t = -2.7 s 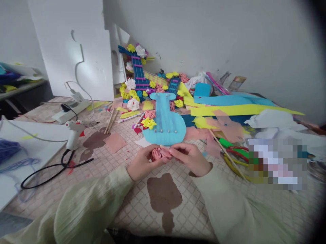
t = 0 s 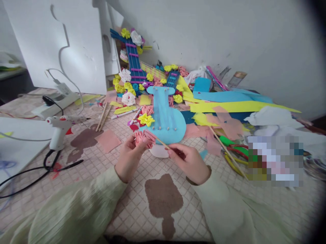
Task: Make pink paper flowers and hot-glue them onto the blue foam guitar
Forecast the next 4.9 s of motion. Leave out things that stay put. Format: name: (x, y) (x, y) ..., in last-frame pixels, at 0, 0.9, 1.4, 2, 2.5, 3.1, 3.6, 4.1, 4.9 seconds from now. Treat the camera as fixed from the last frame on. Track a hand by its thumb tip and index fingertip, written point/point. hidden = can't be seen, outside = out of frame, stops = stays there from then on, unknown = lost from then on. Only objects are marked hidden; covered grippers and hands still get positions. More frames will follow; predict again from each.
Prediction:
pink paper flower: (145, 139) (154, 155) (155, 157) (156, 157) (155, 156) (156, 157) (157, 158) (155, 159) (154, 158)
thin wooden stick: (165, 145) (174, 156) (173, 157) (175, 156) (170, 156) (168, 160) (168, 164) (170, 156) (171, 157)
left hand: (147, 138)/(147, 135) (157, 150)/(157, 153) (159, 153)/(158, 156) (159, 153)/(158, 155) (157, 156)/(154, 150) (155, 160)/(157, 154) (156, 160)/(162, 154) (158, 162)/(155, 146) (158, 161)/(153, 145)
right hand: (169, 151)/(165, 151) (162, 164)/(167, 155) (162, 166)/(164, 157) (166, 159)/(163, 156) (168, 158)/(163, 155) (168, 161)/(163, 157) (166, 163)/(160, 160) (167, 158)/(162, 160) (165, 162)/(164, 155)

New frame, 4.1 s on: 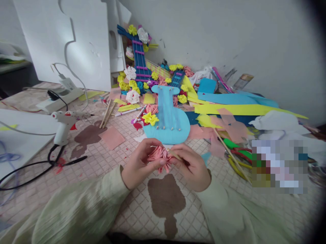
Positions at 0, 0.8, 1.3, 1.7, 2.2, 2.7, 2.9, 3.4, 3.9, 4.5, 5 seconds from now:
thin wooden stick: (176, 157) (177, 158) (176, 160) (175, 165) (169, 173) (172, 164) (172, 162) (174, 155) (178, 148) (176, 152) (178, 142)
left hand: (164, 161)/(161, 145) (164, 160)/(159, 145) (164, 162)/(160, 146) (164, 161)/(164, 147) (162, 158)/(162, 151) (160, 155)/(161, 148) (161, 154)/(161, 147) (162, 156)/(162, 149) (163, 160)/(163, 149) (165, 164)/(169, 154) (165, 165)/(168, 152)
right hand: (173, 159)/(168, 160) (171, 162)/(169, 155) (171, 162)/(168, 157) (174, 164)/(167, 161) (170, 166)/(165, 164) (172, 164)/(167, 156) (170, 164)/(165, 158) (170, 161)/(168, 157) (175, 157)/(173, 151) (173, 163)/(171, 159) (176, 154)/(174, 152)

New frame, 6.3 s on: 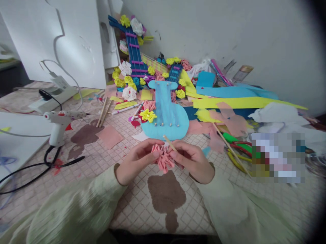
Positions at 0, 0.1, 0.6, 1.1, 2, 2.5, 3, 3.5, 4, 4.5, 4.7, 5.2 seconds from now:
pink paper flower: (164, 157) (165, 151) (174, 139) (285, 105) (184, 158) stops
thin wooden stick: (171, 144) (175, 138) (189, 128) (296, 118) (205, 140) (201, 146) (209, 151) (218, 156) stops
left hand: (159, 154)/(164, 145) (157, 152)/(163, 140) (158, 153)/(157, 152) (159, 186)/(160, 194) (116, 135)/(155, 137) (105, 171)/(133, 162) (109, 170)/(137, 157) (119, 191)/(153, 169) (1, 160)/(53, 134) (70, 175)/(130, 148) (68, 193)/(135, 160) (103, 170)/(107, 177)
right hand: (172, 153)/(168, 154) (175, 148)/(171, 148) (186, 137)/(182, 137) (283, 113)/(280, 120) (196, 153)/(192, 144) (193, 147)/(194, 157) (187, 160)/(184, 152) (168, 191)/(164, 179) (238, 173)/(233, 172) (151, 200)/(144, 182) (149, 194)/(144, 193) (242, 156)/(239, 157)

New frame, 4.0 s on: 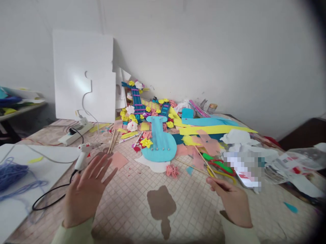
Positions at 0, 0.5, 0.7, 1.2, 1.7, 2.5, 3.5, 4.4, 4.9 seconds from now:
light blue foam guitar: (159, 142) (159, 142) (159, 142) (159, 142) (159, 142) (170, 133) (169, 138) (164, 140) (164, 140)
small red paper petal: (137, 149) (137, 149) (137, 149) (137, 149) (137, 149) (137, 149) (135, 148) (92, 165) (92, 158)
left hand: (78, 171)/(98, 157) (115, 174)/(140, 162) (118, 179)/(143, 167) (122, 179)/(123, 185) (142, 181)/(145, 181) (127, 169)/(128, 160) (138, 150)/(138, 146) (93, 165)/(94, 164) (93, 159)/(91, 159)
right hand: (207, 180)/(207, 181) (150, 192)/(147, 184) (149, 190)/(146, 191) (209, 168)/(211, 170) (182, 157)/(183, 151) (184, 144)/(184, 144) (184, 147)/(184, 146) (181, 154)/(181, 158) (177, 147)/(176, 150)

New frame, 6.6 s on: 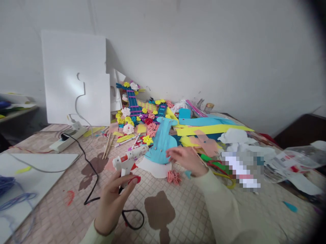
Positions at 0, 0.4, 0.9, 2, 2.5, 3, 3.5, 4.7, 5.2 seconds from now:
small red paper petal: (137, 180) (138, 173) (139, 163) (135, 169) (132, 171) (130, 171) (130, 171) (124, 173) (90, 164)
white hot glue gun: (128, 161) (157, 174) (180, 170) (180, 185) (175, 190) (174, 190) (171, 190) (171, 192) (151, 172)
left hand: (136, 181)/(138, 180) (154, 194)/(159, 186) (139, 164)/(139, 163) (128, 180)/(138, 176) (126, 182)/(127, 182) (123, 182)/(126, 181) (124, 177)/(126, 182) (98, 180)/(105, 168) (89, 165)/(80, 168)
right hand: (169, 153)/(166, 154) (147, 188)/(144, 170) (168, 178)/(170, 165) (175, 199)/(166, 199) (170, 206)/(164, 207) (169, 205)/(165, 210) (166, 205)/(165, 216) (165, 205)/(165, 219) (144, 176)/(141, 181)

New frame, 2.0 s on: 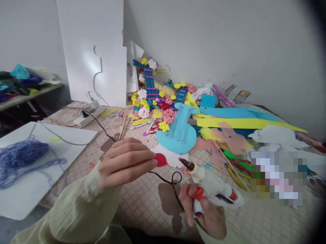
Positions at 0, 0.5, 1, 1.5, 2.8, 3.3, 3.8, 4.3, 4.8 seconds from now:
small red paper petal: (160, 160) (154, 160) (152, 160) (152, 160) (146, 162) (108, 144) (106, 149) (103, 152) (163, 155)
white hot glue gun: (210, 186) (202, 189) (200, 189) (196, 188) (195, 189) (169, 162) (135, 136) (134, 141) (134, 141)
left hand: (152, 173)/(165, 170) (147, 171)/(148, 171) (144, 172)/(147, 171) (146, 167)/(147, 172) (117, 167)/(124, 152) (107, 146)/(98, 148) unknown
right hand: (201, 199)/(189, 195) (195, 205)/(186, 204) (193, 203)/(186, 207) (189, 203)/(186, 212) (188, 203)/(185, 215) (161, 164)/(158, 168) (130, 142)/(134, 142) (130, 154)/(137, 145) (167, 159)/(164, 159)

